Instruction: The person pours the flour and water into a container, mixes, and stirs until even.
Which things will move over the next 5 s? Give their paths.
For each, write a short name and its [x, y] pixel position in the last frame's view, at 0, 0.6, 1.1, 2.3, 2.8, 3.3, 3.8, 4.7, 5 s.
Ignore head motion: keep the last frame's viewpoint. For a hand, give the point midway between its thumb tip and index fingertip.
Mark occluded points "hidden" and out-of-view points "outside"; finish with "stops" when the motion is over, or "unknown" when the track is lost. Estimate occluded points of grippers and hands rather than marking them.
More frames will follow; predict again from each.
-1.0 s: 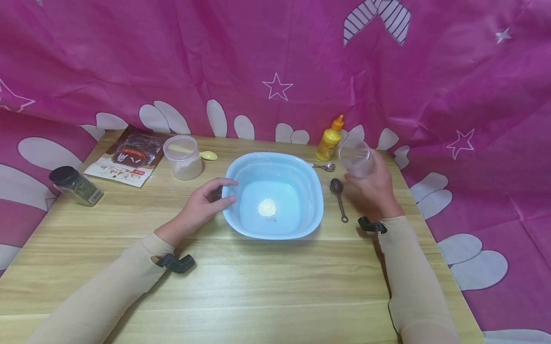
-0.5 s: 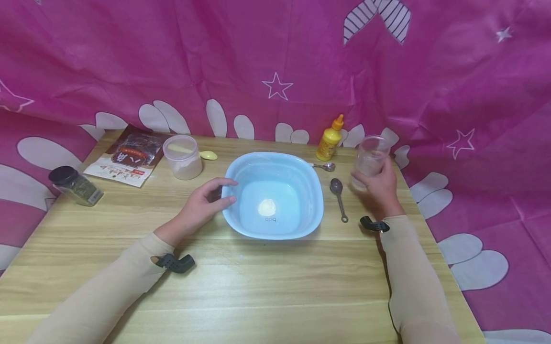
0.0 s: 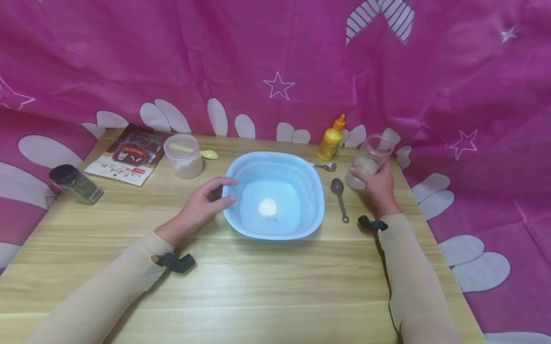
right hand: [357, 160] [357, 159] [355, 161] [342, 197] [338, 207] [339, 208] [340, 205] [341, 198] [344, 196]

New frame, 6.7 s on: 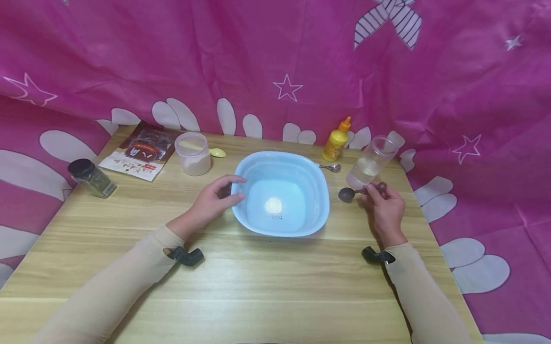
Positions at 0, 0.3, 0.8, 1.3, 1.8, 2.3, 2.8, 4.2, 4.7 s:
dark brown measuring spoon: [359, 191] [361, 183] [344, 168] [313, 171] [299, 179] [296, 183] [297, 184] [285, 203] [275, 181]
right hand: [365, 184] [369, 178] [351, 160] [312, 162] [294, 171] [290, 176] [291, 176] [279, 193] [269, 176]

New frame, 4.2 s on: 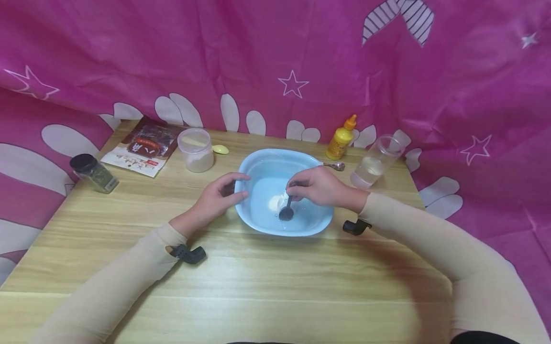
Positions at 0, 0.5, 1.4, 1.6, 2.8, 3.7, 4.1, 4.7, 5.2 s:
dark brown measuring spoon: [289, 202] [279, 179] [290, 192] [277, 193] [289, 193] [285, 181] [283, 188] [276, 188] [274, 181]
right hand: [283, 192] [273, 174] [281, 185] [270, 186] [279, 184] [276, 174] [276, 179] [270, 181] [267, 175]

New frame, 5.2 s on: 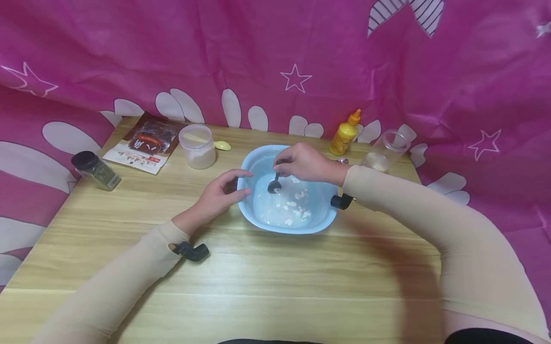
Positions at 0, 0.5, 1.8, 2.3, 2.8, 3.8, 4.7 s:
dark brown measuring spoon: [276, 178] [281, 187] [273, 188] [301, 174] [279, 182] [290, 197] [270, 171]
right hand: [269, 172] [275, 176] [266, 178] [288, 166] [270, 174] [278, 187] [262, 162]

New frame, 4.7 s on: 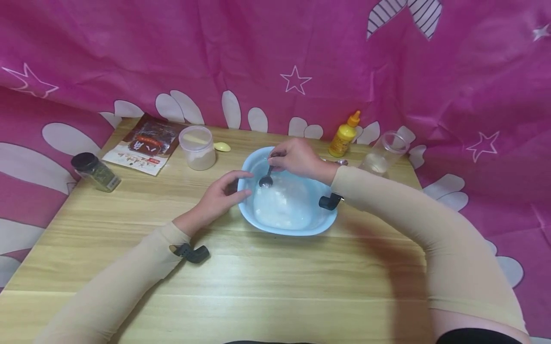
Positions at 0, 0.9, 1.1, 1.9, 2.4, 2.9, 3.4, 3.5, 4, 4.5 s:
dark brown measuring spoon: [269, 172] [284, 207] [273, 194] [293, 174] [271, 179] [296, 197] [283, 171] [276, 172] [291, 168] [289, 192]
right hand: [262, 163] [274, 192] [266, 181] [283, 160] [265, 168] [283, 185] [274, 163] [269, 165] [278, 165] [279, 182]

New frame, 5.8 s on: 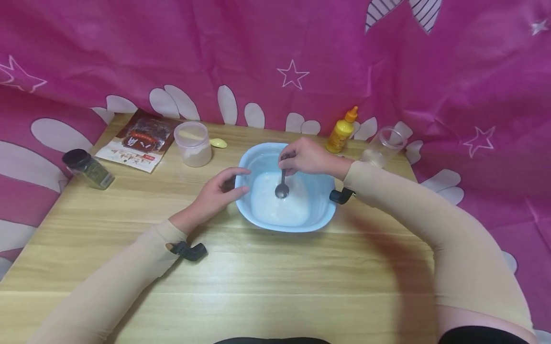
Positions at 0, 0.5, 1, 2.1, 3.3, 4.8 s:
dark brown measuring spoon: [283, 179] [273, 181] [271, 165] [282, 183] [299, 174] [283, 198]
right hand: [274, 168] [266, 166] [266, 153] [273, 166] [284, 166] [273, 182]

